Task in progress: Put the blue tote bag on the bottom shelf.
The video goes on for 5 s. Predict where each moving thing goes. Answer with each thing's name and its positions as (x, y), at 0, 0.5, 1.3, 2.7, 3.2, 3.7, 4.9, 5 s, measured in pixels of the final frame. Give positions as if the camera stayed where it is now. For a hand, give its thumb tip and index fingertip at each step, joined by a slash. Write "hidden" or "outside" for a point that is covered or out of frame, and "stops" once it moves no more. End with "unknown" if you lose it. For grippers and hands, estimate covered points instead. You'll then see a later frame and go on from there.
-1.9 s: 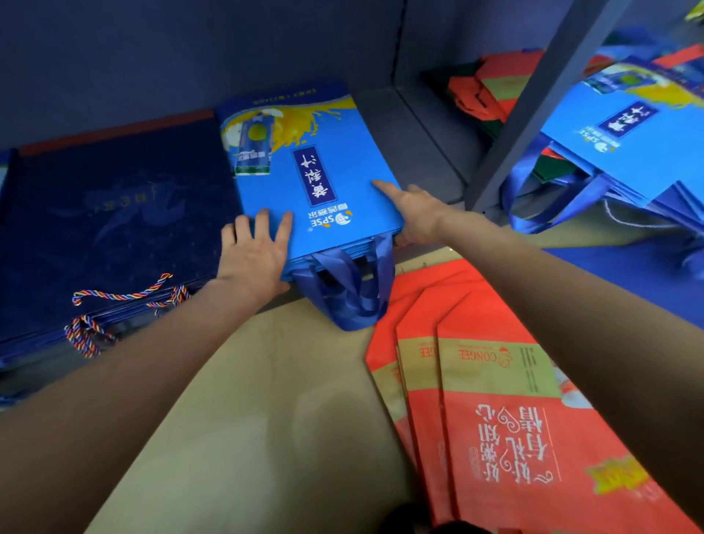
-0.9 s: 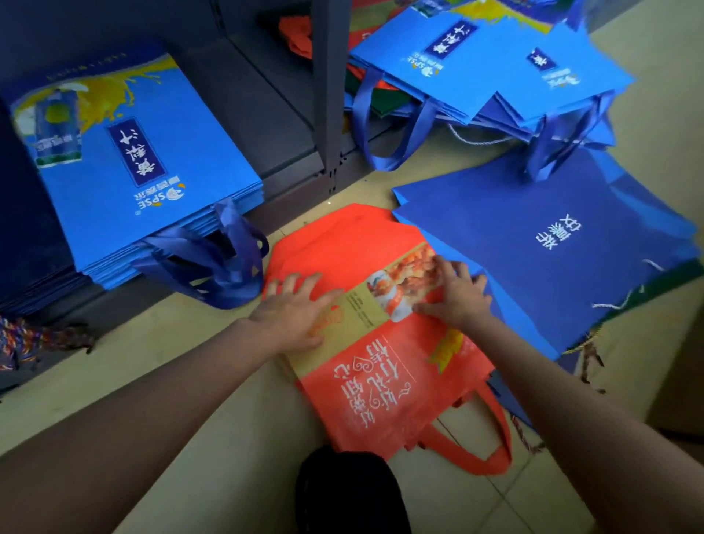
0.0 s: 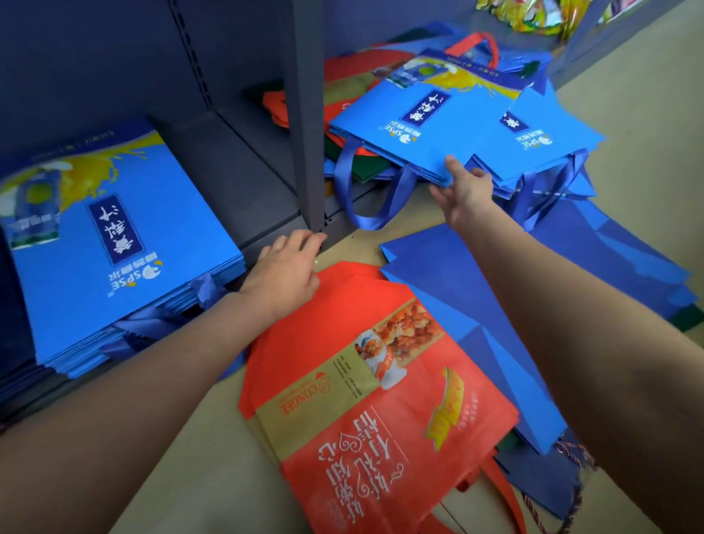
blue pear juice tote bag: (427, 110) (400, 248) (393, 269) (393, 287) (412, 359) (373, 331) hidden hidden
bunch of blue pear juice tote bags: (526, 132) (526, 132) (526, 124) (526, 128) (503, 220) (469, 422) (195, 327) (150, 285)
left hand: (314, 268)/(323, 227) (349, 267)/(355, 221) (351, 262)/(343, 210) (361, 293)/(364, 266) (374, 335)/(366, 317) (358, 339)/(344, 329) (106, 333)/(80, 318) (45, 297)/(24, 284)
right hand: (441, 161)/(457, 169) (465, 302)/(479, 280) (567, 174)/(578, 166) (541, 185)/(536, 189) (483, 326)/(477, 323) (466, 389)/(521, 363) (250, 314)/(281, 256) (196, 259)/(223, 201)

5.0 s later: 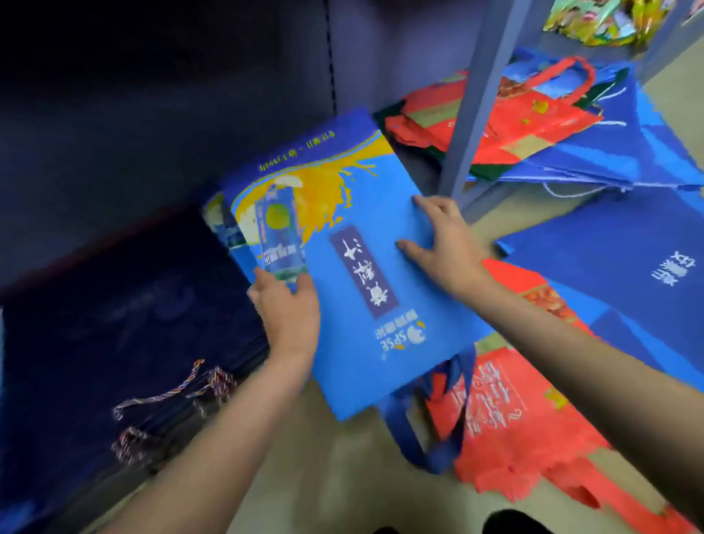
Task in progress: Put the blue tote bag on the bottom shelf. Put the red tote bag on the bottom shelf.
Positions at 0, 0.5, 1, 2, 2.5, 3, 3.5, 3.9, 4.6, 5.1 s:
stack of red tote bags: (517, 385) (517, 385) (517, 385) (504, 371) (442, 346) stops
bunch of blue pear juice tote bags: (357, 266) (315, 232) (297, 224) (354, 206) stops
red tote bag with folded handles: (500, 110) (500, 110) (500, 110) (500, 110) (500, 110) (500, 110) (510, 138) (568, 189) (599, 331) (528, 333)
small red tote bag: (530, 146) (530, 146) (530, 146) (530, 146) (530, 146) (535, 149) (593, 175) (667, 237) outside (598, 316)
left hand: (295, 273)/(268, 267) (329, 299)/(257, 254) (312, 310)/(270, 253) (472, 320)/(463, 281) (513, 199)/(522, 163) (498, 187)/(497, 164) (507, 189)/(513, 147) (582, 277)/(576, 270) (496, 348)/(514, 348) (486, 273)/(480, 249)
right hand: (400, 243)/(417, 197) (386, 286)/(385, 220) (391, 259)/(369, 210) (540, 314)/(553, 298) (605, 195)/(604, 195) (538, 142)/(556, 144) (630, 191)/(645, 179) (672, 216)/(681, 197) outside (586, 262)/(580, 227)

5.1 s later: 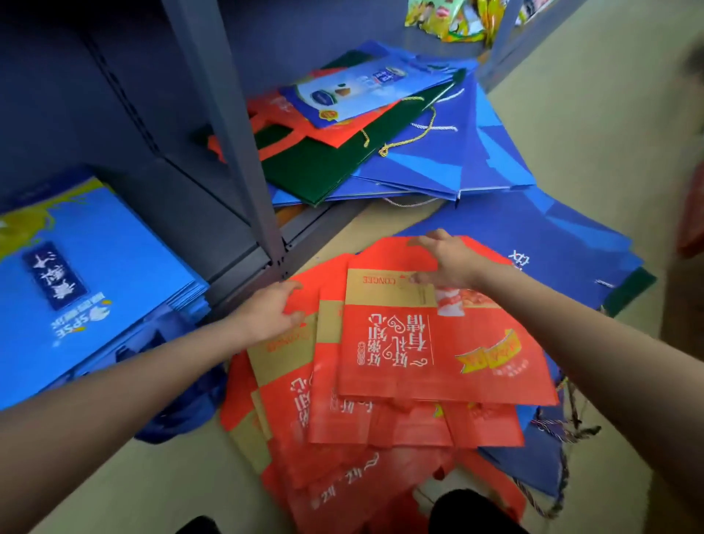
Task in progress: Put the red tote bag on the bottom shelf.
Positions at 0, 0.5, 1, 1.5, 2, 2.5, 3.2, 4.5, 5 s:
small red tote bag: (440, 328) (416, 349) (417, 371) (417, 371) (417, 371) (417, 371) (417, 371) hidden hidden
red congee tote bag: (303, 121) (303, 121) (303, 121) (303, 121) (303, 121) (304, 122) (403, 274) (430, 436) (430, 436)
light blue almond drink bag: (363, 88) (363, 88) (363, 88) (363, 88) (363, 88) (368, 99) (424, 190) (424, 249) (293, 351)
dark green gift bag: (324, 160) (324, 160) (324, 160) (361, 164) (372, 202) (367, 205) (328, 123) stops
left hand: (304, 311)/(304, 280) (354, 353)/(366, 293) (265, 259)/(276, 234) (284, 238)/(294, 213) (359, 227)/(359, 197) (337, 222)/(346, 195) (390, 289)/(417, 257) (326, 285)/(311, 260) (257, 319)/(235, 277)
right hand: (408, 283)/(406, 244) (436, 349)/(450, 283) (329, 190)/(348, 191) (377, 213)/(392, 198) (376, 183)/(391, 156) (365, 165)/(354, 142) (516, 285)/(481, 266) (496, 289)/(507, 235) (361, 351)/(351, 335)

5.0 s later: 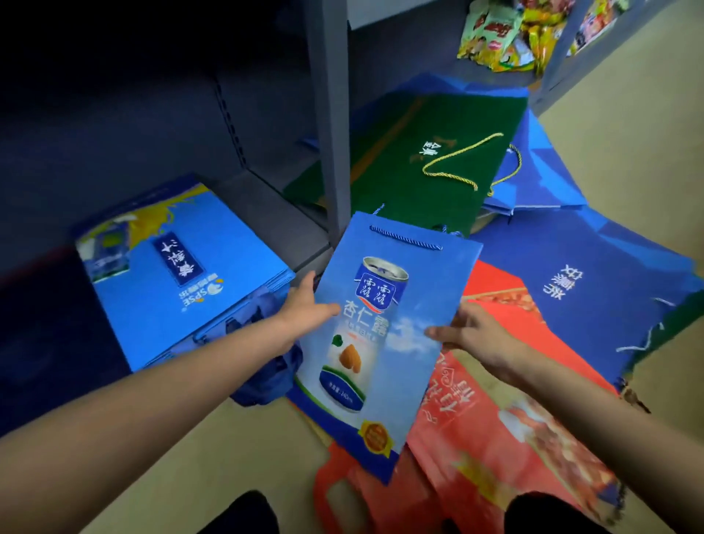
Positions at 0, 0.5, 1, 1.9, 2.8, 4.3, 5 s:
red congee tote bag: (506, 413) (506, 413) (506, 413) (506, 413) (506, 413) (452, 361) (458, 347)
light blue almond drink bag: (374, 330) (351, 254) (30, 343) outside outside hidden hidden
left hand: (337, 305)/(316, 269) (289, 214)/(234, 120) outside outside outside (398, 349)/(390, 313) (366, 330)/(350, 316)
right hand: (430, 337)/(423, 322) (394, 215)/(366, 206) (146, 247)/(138, 202) (3, 346)/outside outside (463, 297)/(466, 267) (507, 293)/(530, 274)

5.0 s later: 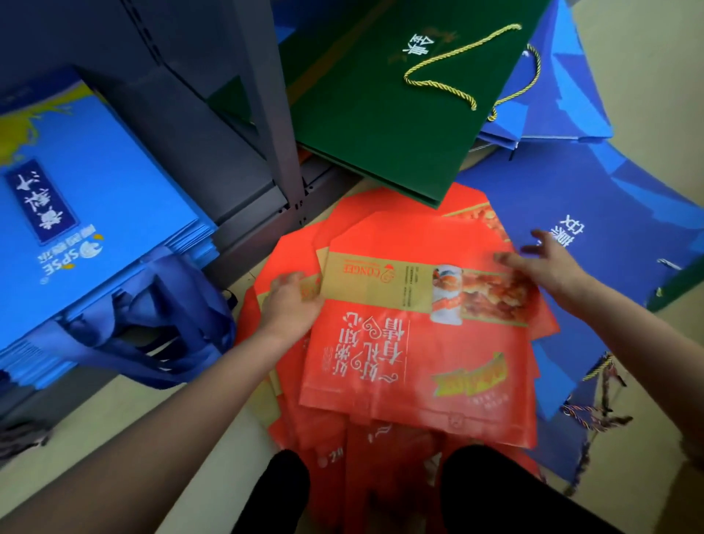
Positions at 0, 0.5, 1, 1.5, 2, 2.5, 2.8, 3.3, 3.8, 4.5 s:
stack of red tote bags: (385, 358) (385, 358) (358, 355) (385, 279) stops
red congee tote bag: (424, 330) (411, 339) (350, 368) (384, 282) stops
dark green gift bag: (396, 88) (396, 88) (396, 88) (396, 88) (404, 50) outside outside outside outside outside
stack of dark blue patterned gift bags: (550, 94) (550, 94) (550, 94) (550, 94) (550, 94) (550, 94) (550, 94) (550, 94) (480, 87) (501, 50)
left hand: (318, 295)/(302, 274) (305, 311)/(271, 283) (296, 312)/(256, 293) (338, 252)/(312, 204) (363, 152)/(348, 97) (397, 133)/(393, 66) (379, 138)/(363, 79) (354, 138)/(336, 81) (357, 148)/(344, 91) (365, 147)/(340, 86)
right hand: (494, 253)/(526, 228) (479, 276)/(490, 234) (405, 320)/(436, 254) (472, 275)/(472, 243) (450, 108)/(478, 66) outside outside (416, 68)/(444, 47) (508, 107)/(537, 109) outside

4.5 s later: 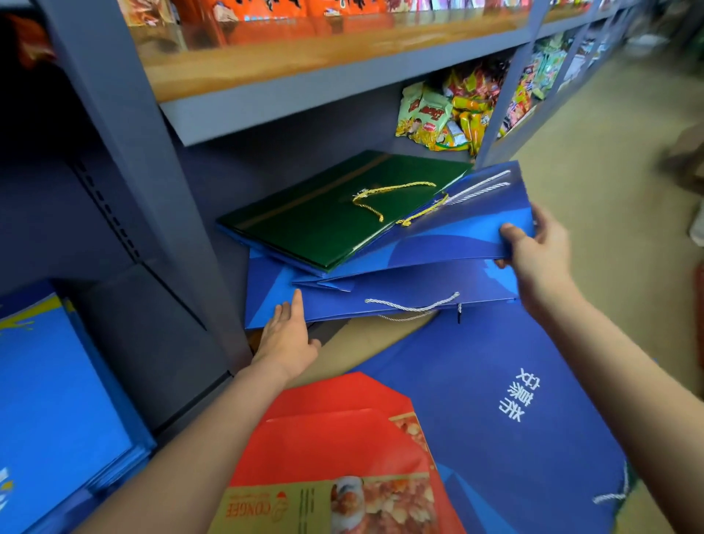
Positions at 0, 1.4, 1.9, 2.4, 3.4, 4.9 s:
stack of red tote bags: (336, 473) (336, 473) (336, 473) (336, 473) outside outside
red congee tote bag: (336, 490) (336, 490) (336, 490) (336, 490) outside outside
stack of dark blue patterned gift bags: (424, 248) (418, 263) (414, 241) (411, 242) stops
left hand: (315, 335)/(292, 285) (331, 321)/(280, 294) (384, 309)/(336, 279) (361, 344)/(357, 316) (301, 522)/(296, 437) (349, 390)/(358, 350)
right hand: (505, 228)/(519, 204) (413, 294)/(423, 293) (401, 250)/(436, 235) (403, 270)/(422, 254) (455, 469)/(449, 417) (412, 432)/(401, 416)

